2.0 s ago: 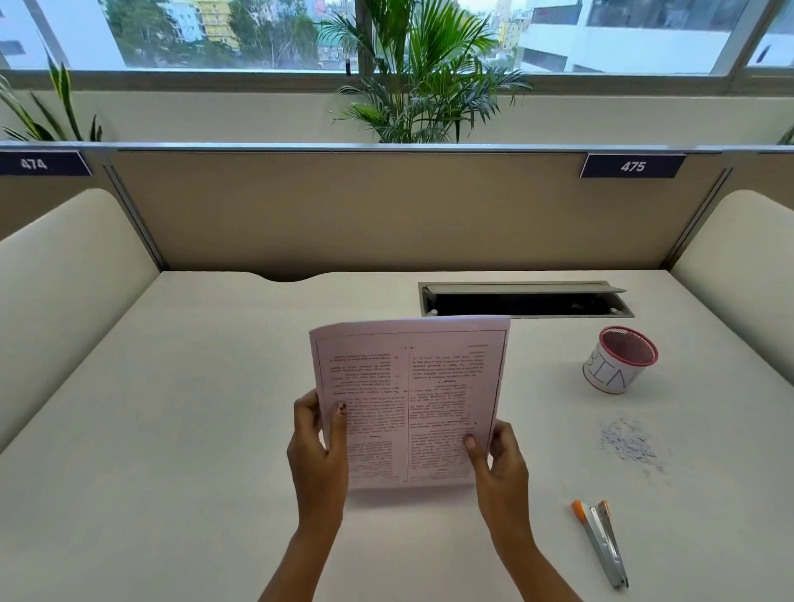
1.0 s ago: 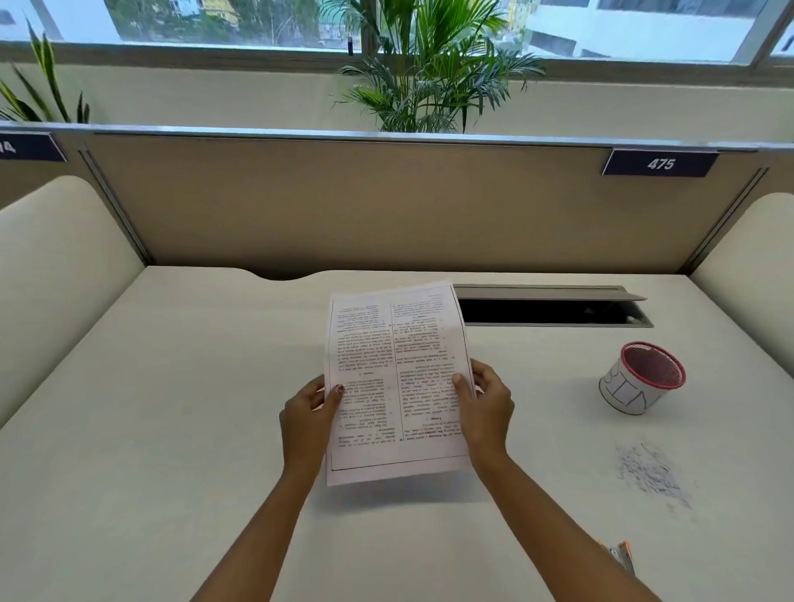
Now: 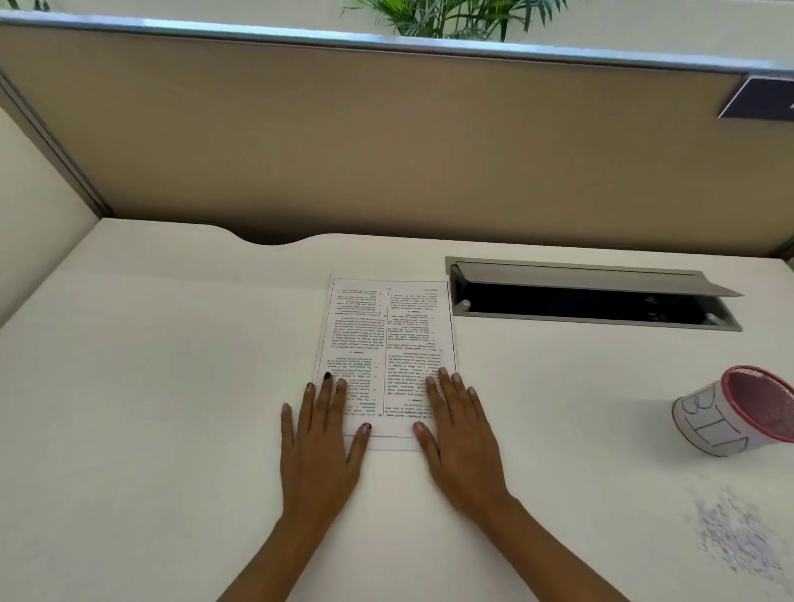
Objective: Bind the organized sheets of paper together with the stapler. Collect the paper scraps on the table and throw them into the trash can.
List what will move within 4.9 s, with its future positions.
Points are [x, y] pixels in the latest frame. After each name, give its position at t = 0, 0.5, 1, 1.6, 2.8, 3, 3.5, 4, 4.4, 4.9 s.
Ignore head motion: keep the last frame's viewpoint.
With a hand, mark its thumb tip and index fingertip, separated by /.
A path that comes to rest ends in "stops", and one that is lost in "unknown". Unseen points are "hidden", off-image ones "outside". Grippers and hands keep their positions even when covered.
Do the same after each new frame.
stack of printed paper sheets: [385, 357] [379, 302] [381, 292] stops
left hand: [361, 425]/[337, 383] [358, 353]/[333, 323] [356, 346]/[328, 317] [376, 479]/[348, 427] outside/[428, 557] stops
right hand: [419, 422]/[433, 377] [410, 351]/[432, 319] [422, 337]/[447, 307] [456, 475]/[473, 429] outside outside outside outside outside [659, 595]/[651, 601]

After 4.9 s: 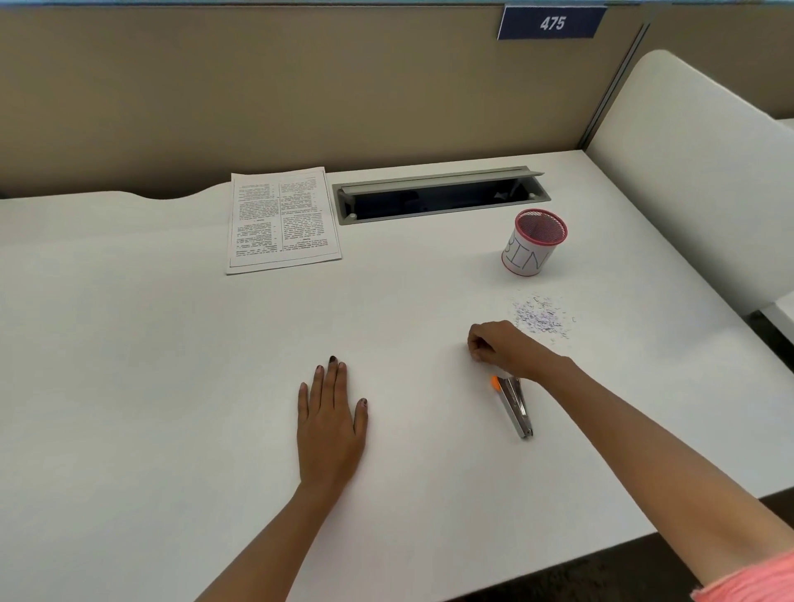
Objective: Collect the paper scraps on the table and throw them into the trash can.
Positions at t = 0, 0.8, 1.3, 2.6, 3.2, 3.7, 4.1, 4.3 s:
small paper scraps: [542, 318] [542, 318] [542, 318] [542, 318] [529, 312] [520, 309] stops
left hand: [358, 402]/[338, 367] [358, 401]/[339, 367] [358, 401]/[339, 369] [427, 352]/[413, 321] stops
right hand: [485, 351]/[480, 355] [483, 357]/[480, 360] [494, 337]/[498, 336] [553, 309]/[574, 298] [512, 299]/[548, 284] [507, 300]/[526, 281] [505, 297]/[526, 285] [512, 296]/[520, 292]

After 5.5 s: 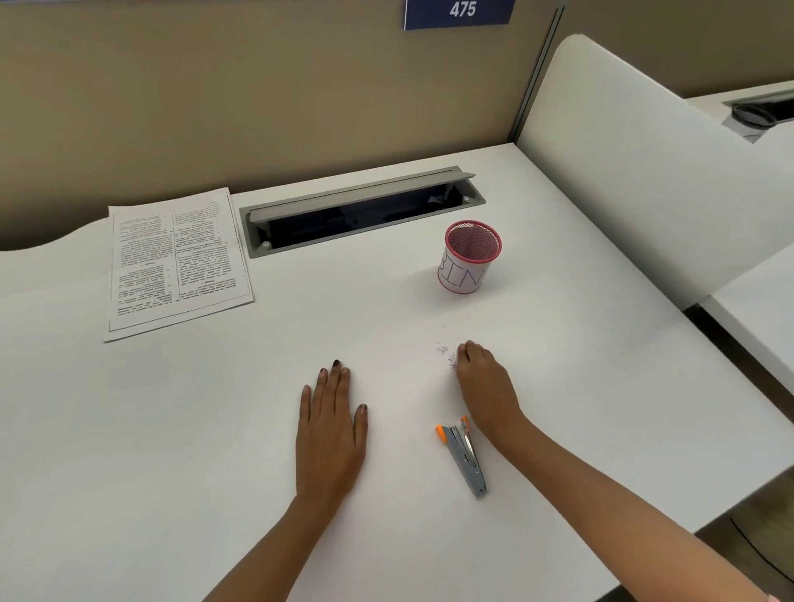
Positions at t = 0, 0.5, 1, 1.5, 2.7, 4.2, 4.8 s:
small paper scraps: [457, 357] [468, 361] [467, 371] stops
right hand: [487, 403]/[471, 375] [479, 337]/[479, 325] [489, 226]/[489, 223] [495, 222]/[481, 216] [472, 377]/[424, 341] [487, 229]/[484, 220] [501, 325]/[479, 312]

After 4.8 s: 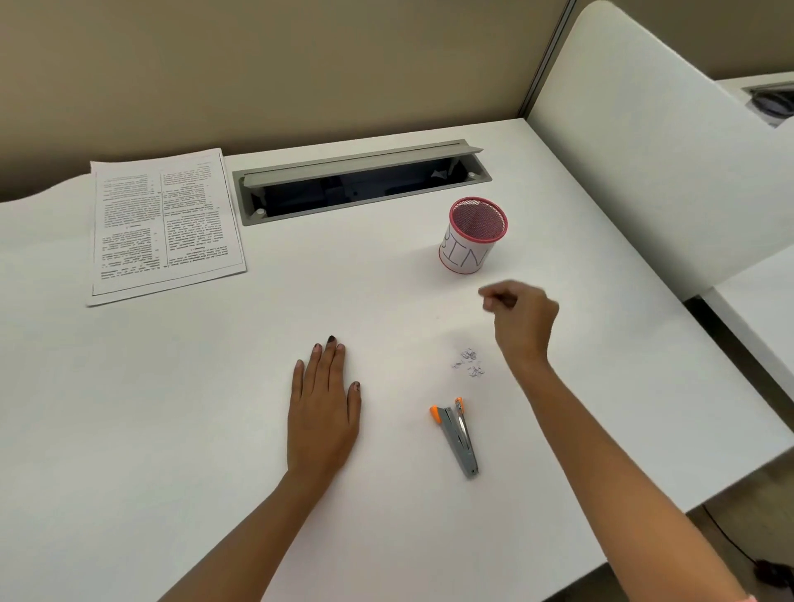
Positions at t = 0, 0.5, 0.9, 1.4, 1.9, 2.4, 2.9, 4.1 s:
small paper scraps: [469, 362] [470, 361] [467, 367] [463, 374] [472, 380] [480, 385] stops
right hand: [502, 308]/[481, 293] [497, 394]/[487, 338] [470, 365]/[441, 312] [459, 389]/[434, 366] [499, 389]/[486, 388] [484, 333]/[484, 327] [495, 219]/[504, 213] [507, 340]/[484, 324]

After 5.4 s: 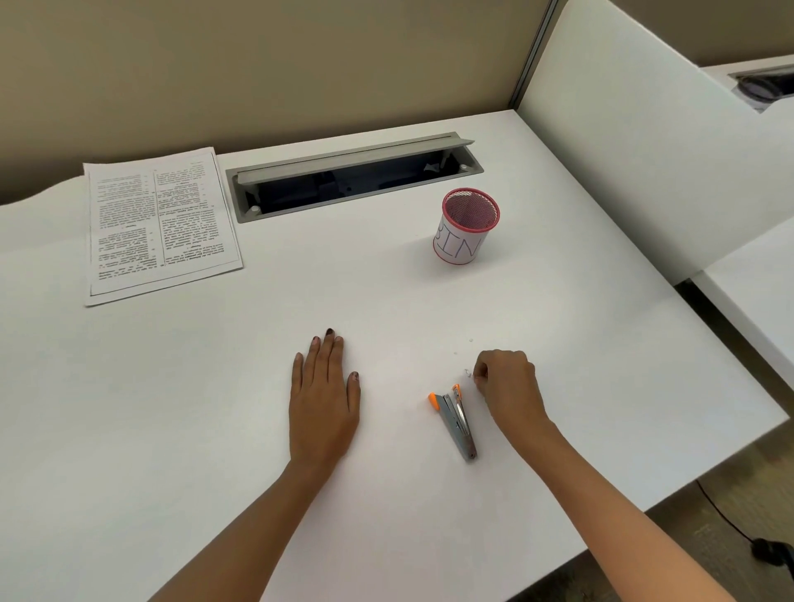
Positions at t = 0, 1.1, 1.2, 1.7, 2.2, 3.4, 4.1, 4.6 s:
right hand: [498, 379]/[482, 380] [486, 205]/[490, 200] [487, 201]/[486, 192] [498, 191]/[478, 187] [507, 313]/[478, 297] [495, 395]/[477, 385] [496, 387]/[481, 387] [505, 394]/[484, 388]

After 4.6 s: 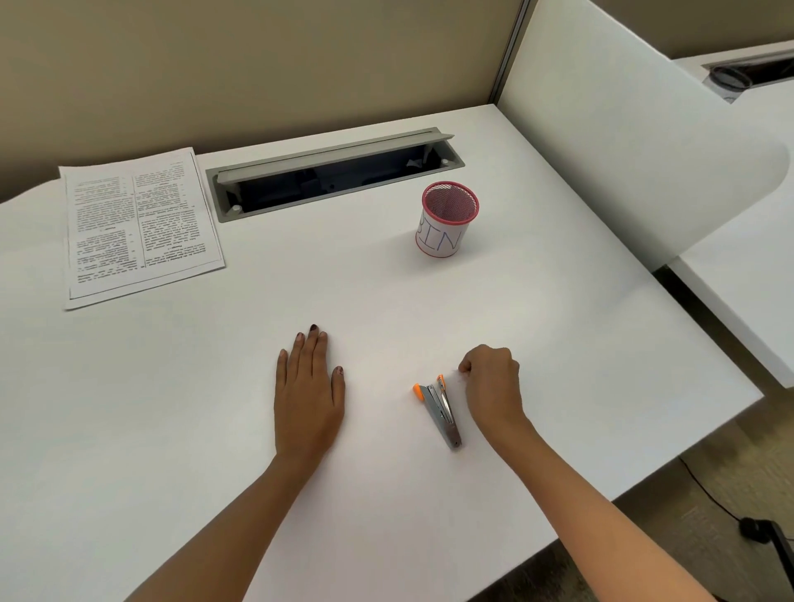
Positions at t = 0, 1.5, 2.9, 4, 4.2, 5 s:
small paper scraps: [462, 371] [477, 202] hidden hidden hidden hidden
right hand: [488, 382]/[468, 377] [476, 199]/[485, 191] [397, 290]/[408, 260] [360, 241]/[374, 215] [382, 278]/[382, 246] [496, 387]/[490, 360]

